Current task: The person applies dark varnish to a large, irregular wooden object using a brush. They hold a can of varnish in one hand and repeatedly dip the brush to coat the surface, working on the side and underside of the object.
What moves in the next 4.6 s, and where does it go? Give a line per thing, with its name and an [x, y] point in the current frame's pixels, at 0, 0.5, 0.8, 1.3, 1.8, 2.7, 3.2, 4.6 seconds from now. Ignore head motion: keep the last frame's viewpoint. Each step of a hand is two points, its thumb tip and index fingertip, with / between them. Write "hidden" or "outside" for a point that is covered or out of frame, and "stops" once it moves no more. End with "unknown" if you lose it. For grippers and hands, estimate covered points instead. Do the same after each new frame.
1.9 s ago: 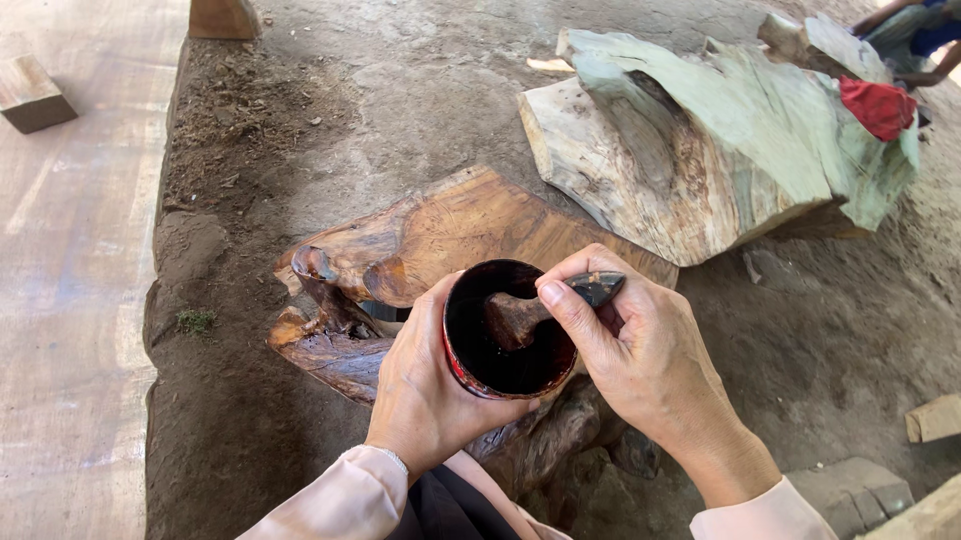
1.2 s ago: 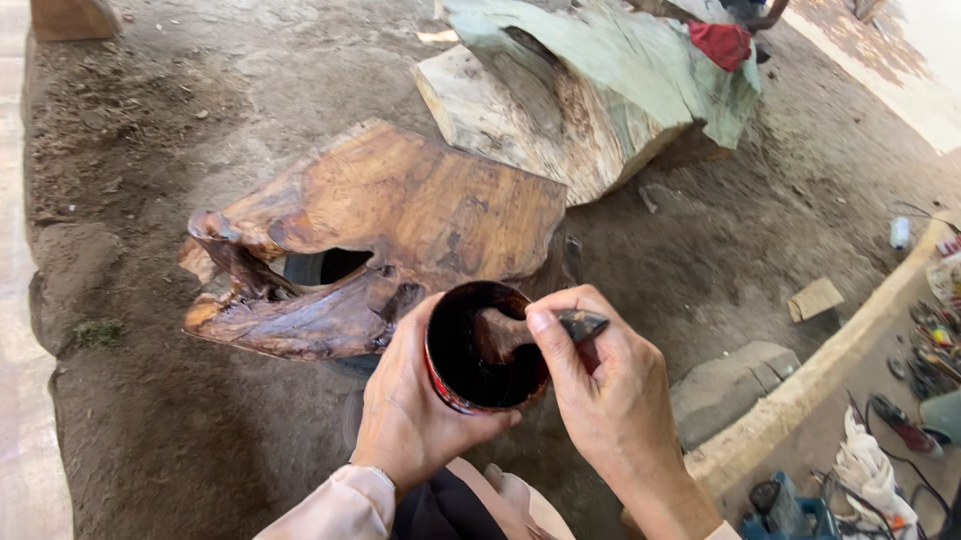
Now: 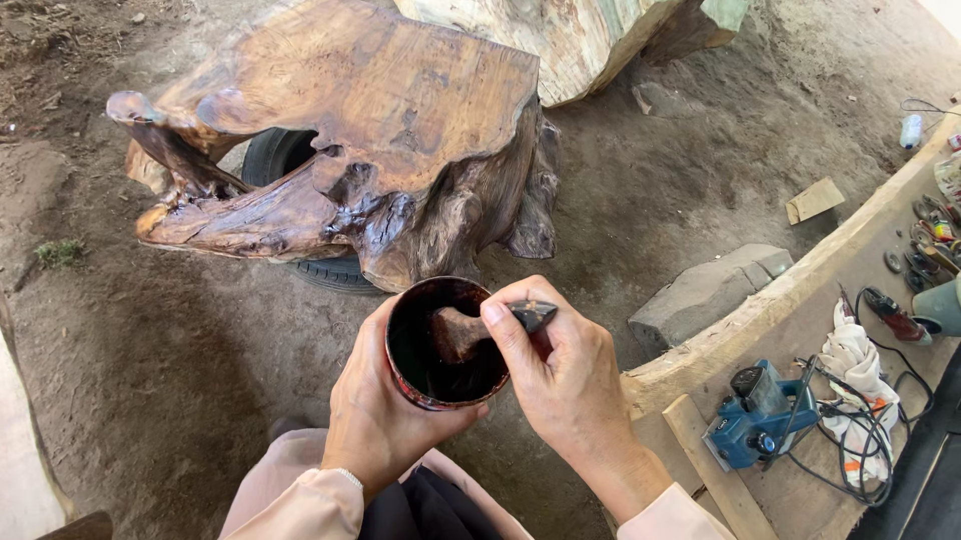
can of dark varnish: [447, 343] [388, 305] [370, 307] [336, 341] [330, 337] [348, 327] stops
wooden-handled paintbrush: [483, 326] [420, 293] [392, 296] [344, 332] [336, 321] [368, 322] [367, 322] [374, 317]
left hand: [481, 406]/[411, 294] [432, 352]/[348, 272] [417, 341]/[331, 278] [353, 372]/[321, 304] [331, 358]/[325, 298] [362, 346]/[337, 295] [361, 352]/[324, 292] [304, 299]/[302, 292]
right hand: [491, 306]/[493, 317] [421, 270]/[425, 276] [393, 284]/[401, 280] [339, 334]/[342, 325] [331, 319]/[334, 311] [371, 323]/[373, 314] [373, 323]/[375, 316] [387, 325]/[390, 311]

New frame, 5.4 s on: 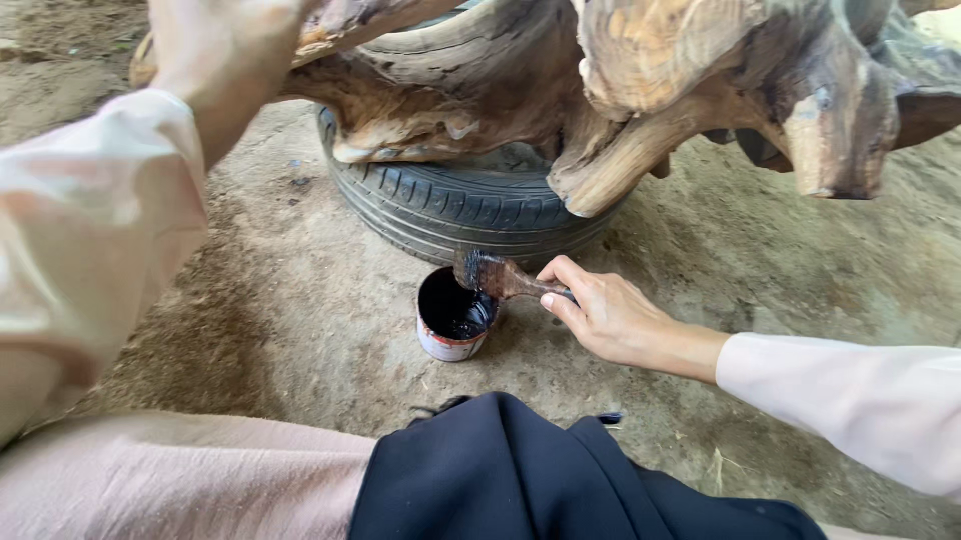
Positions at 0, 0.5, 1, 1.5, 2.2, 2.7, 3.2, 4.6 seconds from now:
can of dark varnish: [456, 315] [456, 315] [456, 315] [456, 315] [451, 305] [510, 307] [501, 304] [501, 304]
wooden-handled paintbrush: [514, 280] [719, 95] [705, 123] outside [846, 91] [754, 100] [730, 88] [699, 103]
right hand: [547, 295]/[546, 282] [760, 191]/[745, 169] [773, 191]/[776, 161] [868, 86]/[848, 65] [904, 114]/[898, 132] [820, 147]/[812, 142] [845, 132]/[821, 113] [785, 123]/[766, 101]

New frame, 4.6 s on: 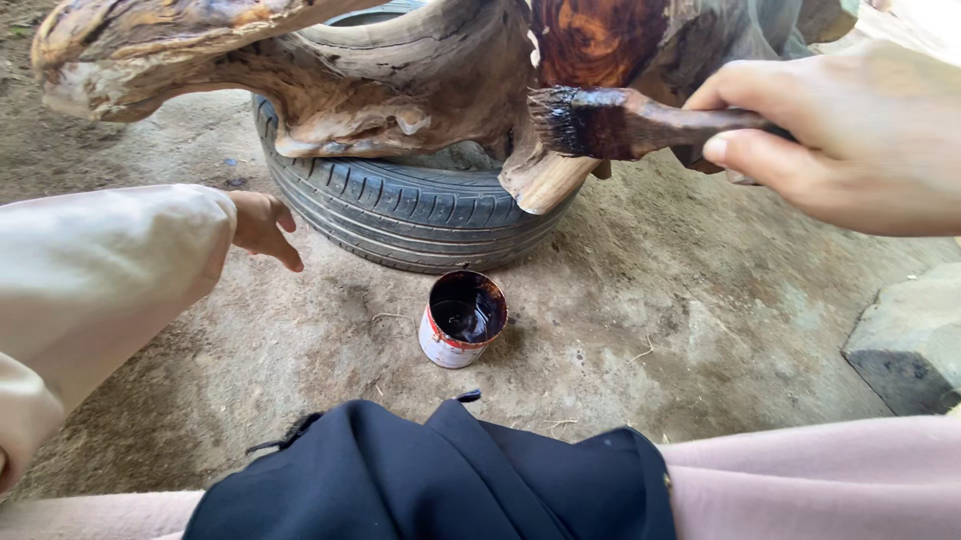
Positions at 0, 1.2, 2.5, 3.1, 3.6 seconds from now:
wooden-handled paintbrush: [646, 125] [807, 71] [640, 172] [738, 155] [746, 127]
left hand: [307, 277]/[296, 230] [309, 286]/[299, 241] [290, 291]/[281, 248] [287, 294]/[282, 249] [295, 288]/[291, 244]
right hand: [720, 144]/[703, 124] [852, 131]/[820, 117] [626, 246]/[614, 247] [777, 207]/[745, 230] [787, 176]/[774, 189]

